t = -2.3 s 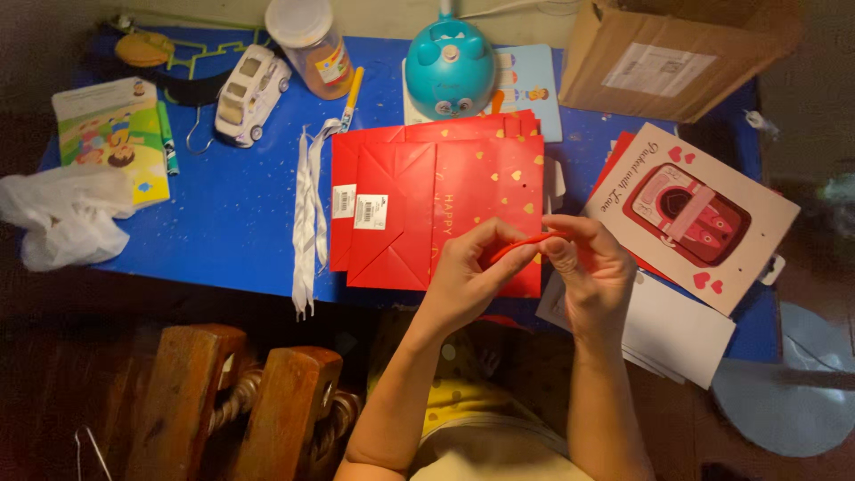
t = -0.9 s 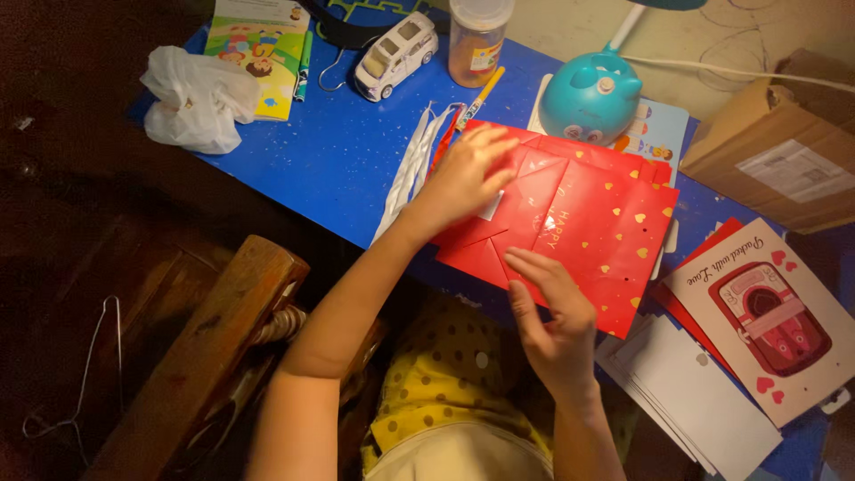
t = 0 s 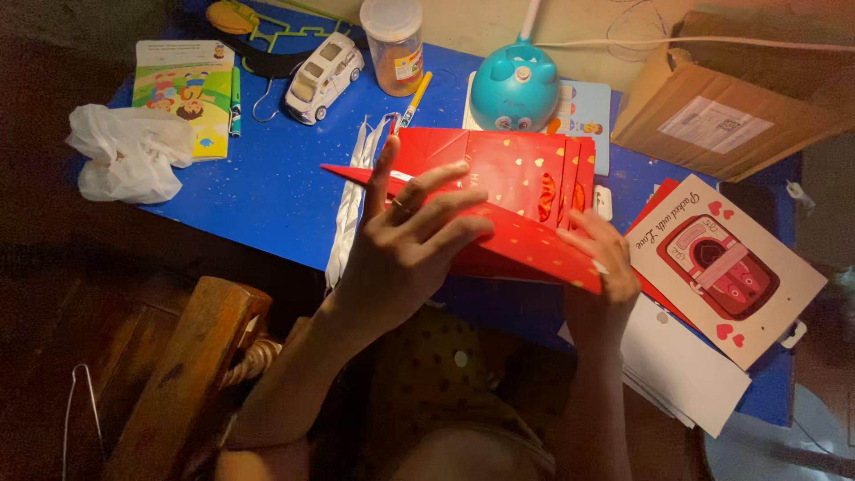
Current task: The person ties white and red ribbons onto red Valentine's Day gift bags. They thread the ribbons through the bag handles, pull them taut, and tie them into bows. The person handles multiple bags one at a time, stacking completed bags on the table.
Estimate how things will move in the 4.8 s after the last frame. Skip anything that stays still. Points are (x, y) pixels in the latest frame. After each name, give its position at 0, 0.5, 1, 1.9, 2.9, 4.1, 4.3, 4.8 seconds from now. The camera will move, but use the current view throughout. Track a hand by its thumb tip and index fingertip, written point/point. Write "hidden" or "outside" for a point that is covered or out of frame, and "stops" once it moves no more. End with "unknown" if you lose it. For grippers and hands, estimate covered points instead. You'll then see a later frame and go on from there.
red Valentine's gift bag with gold hearts: (474, 227) (492, 202) (489, 201) (492, 204) (473, 205) (467, 206) (460, 204) (458, 207)
red satin ribbon: hidden (577, 201) (577, 201) (576, 203) (551, 202) (533, 188) (528, 192) (521, 191)
left hand: (459, 227)/(481, 217) (519, 255)/(526, 203) outside (586, 203)/(568, 197) (549, 208)/(552, 214) (532, 230)/(528, 228) (525, 236)/(521, 232) (518, 241)/(516, 230)
right hand: (562, 255)/(568, 233) (567, 241)/(606, 207) (554, 253)/(570, 223) (574, 250)/(599, 222) (527, 244)/(548, 223) (562, 247)/(565, 235) (543, 246)/(550, 234) (531, 248)/(542, 232)

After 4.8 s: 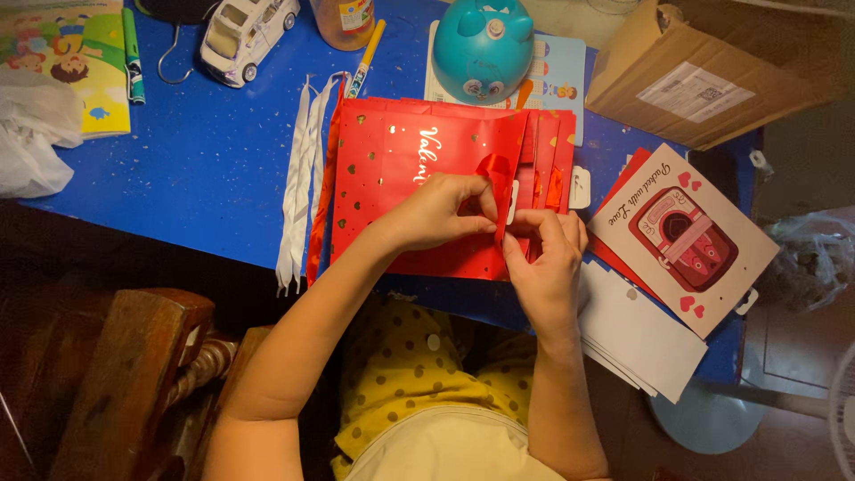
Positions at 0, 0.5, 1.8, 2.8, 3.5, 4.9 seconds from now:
red Valentine's gift bag with gold hearts: (425, 191) (425, 187) (428, 179) (432, 192) (434, 190) (443, 194)
red satin ribbon: (493, 174) (478, 166) (486, 159) (473, 160) (468, 164) (568, 215)
left hand: (491, 229)/(489, 217) (488, 231)/(480, 226) (507, 172)/(503, 173) (499, 177)/(488, 178) (501, 178)/(478, 180) (507, 199)/(501, 199)
right hand: (505, 237)/(517, 220) (506, 249)/(513, 220) (512, 216)/(516, 213) (515, 193)/(525, 184) (522, 193)/(530, 190) (651, 229)/(641, 224)

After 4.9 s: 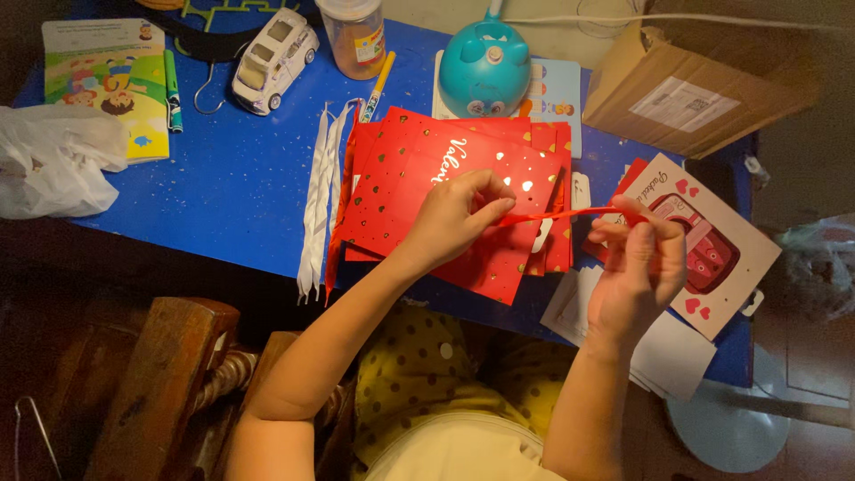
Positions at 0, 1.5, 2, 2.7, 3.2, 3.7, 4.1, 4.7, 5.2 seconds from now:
red Valentine's gift bag with gold hearts: (452, 203) (450, 203) (457, 196) (484, 209) (617, 252) (701, 283) (662, 262) (678, 245) (678, 245)
red satin ribbon: (568, 214) (337, 158) (349, 119) (364, 283) stops
left hand: (511, 203)/(505, 204) (334, 183)/(336, 183) (377, 178)/(356, 169) (401, 190)/(401, 145) (541, 241)/(547, 175) (660, 286)/(678, 226) (646, 337)/(663, 285) (574, 288)/(593, 255) (514, 208)/(500, 182)
right hand: (647, 224)/(638, 221) (331, 78)/(322, 75) (400, 154)/(401, 142) (470, 298)/(487, 249) (665, 331)/(701, 307) (703, 364)/(744, 358) (676, 345)/(731, 345) (588, 288)/(601, 255) (516, 256)/(533, 222)

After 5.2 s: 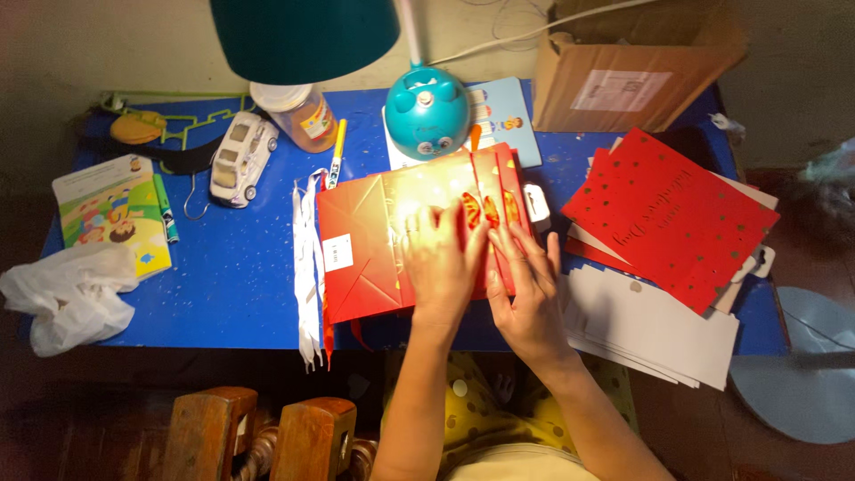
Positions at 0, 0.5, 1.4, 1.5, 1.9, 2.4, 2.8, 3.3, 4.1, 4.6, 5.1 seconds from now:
red satin ribbon: (470, 210) (470, 215) (445, 208) (425, 216) (419, 217) (422, 221) (426, 223) (431, 185) (424, 211) stops
left hand: (477, 223)/(457, 202) (477, 237)/(473, 240) (479, 248)/(466, 239) (480, 247)/(472, 242) (469, 254)/(464, 256) (470, 261)/(461, 267) (471, 262)/(464, 269) (476, 204)/(464, 206) (457, 209)/(457, 196) (464, 210)/(462, 204) (460, 210)/(464, 205)
right hand: (491, 270)/(496, 232) (477, 252)/(479, 224) (509, 241)/(497, 214) (506, 248)/(493, 222) (483, 246)/(476, 233) (488, 258)/(486, 251) (489, 257)/(490, 248) (492, 261)/(485, 231) (471, 205)/(473, 195) (482, 207)/(480, 204) (483, 210)/(484, 202)

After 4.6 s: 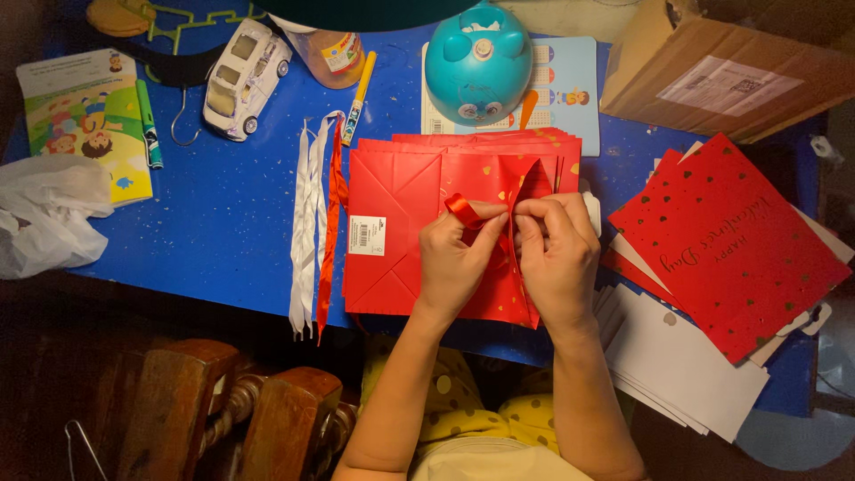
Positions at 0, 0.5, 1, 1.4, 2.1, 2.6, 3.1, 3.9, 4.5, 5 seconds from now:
red Valentine's gift bag with gold hearts: (438, 234) (440, 234) (446, 237) (451, 233) (452, 229) (467, 208) (483, 206) (465, 221) (414, 238) (409, 241)
red satin ribbon: (461, 208) (458, 205) (458, 198) (479, 191) (410, 237) (322, 185) (317, 323) stops
left hand: (501, 215)/(500, 208) (496, 213)/(501, 207) (498, 210)/(496, 205) (500, 223)/(496, 212) (366, 245)/(364, 212) (303, 129)/(319, 136) (432, 148)/(414, 105) (495, 285)/(469, 242) (518, 250)/(486, 232) (498, 261)/(504, 260)
right hand: (523, 215)/(522, 212) (522, 217)/(525, 208) (544, 218)/(559, 184) (542, 207)/(540, 206) (511, 236)/(517, 205) (542, 212)/(544, 187) (545, 211)/(546, 181) (590, 256)/(604, 260) (537, 242)/(527, 223) (500, 251)/(489, 205)

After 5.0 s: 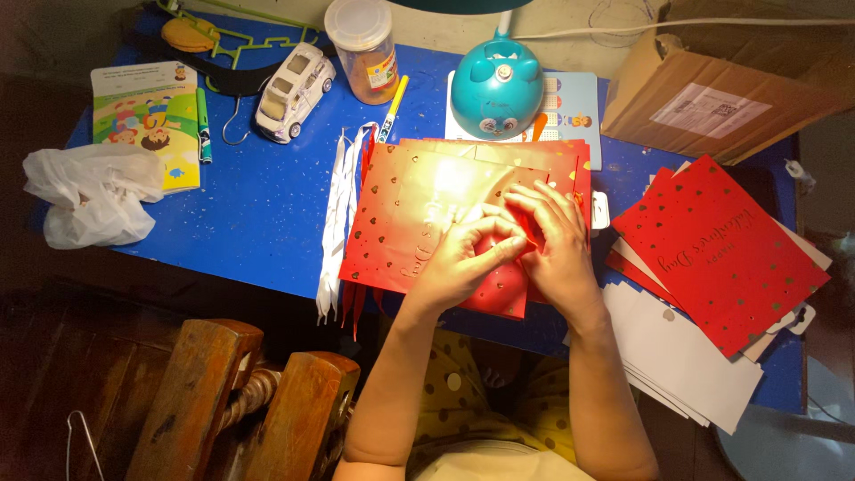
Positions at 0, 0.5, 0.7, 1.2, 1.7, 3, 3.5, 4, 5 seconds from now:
red satin ribbon: (526, 234) (493, 204) (513, 226) (496, 222) (468, 219) (462, 227) (491, 277) (466, 254) (463, 255)
left hand: (519, 242)/(523, 244) (496, 210)/(489, 184) (511, 214)/(508, 193) (506, 216)/(496, 218) (473, 205)/(463, 212) (469, 210)/(459, 209) (510, 294)/(500, 261) (482, 245)/(475, 246) (477, 253)/(472, 246)
right hand: (518, 241)/(510, 199) (507, 235)/(518, 190) (528, 238)/(538, 186) (535, 225)/(537, 187) (510, 220)/(526, 190) (515, 225)/(516, 215) (524, 214)/(528, 190) (510, 249)/(503, 225) (502, 255)/(499, 248)

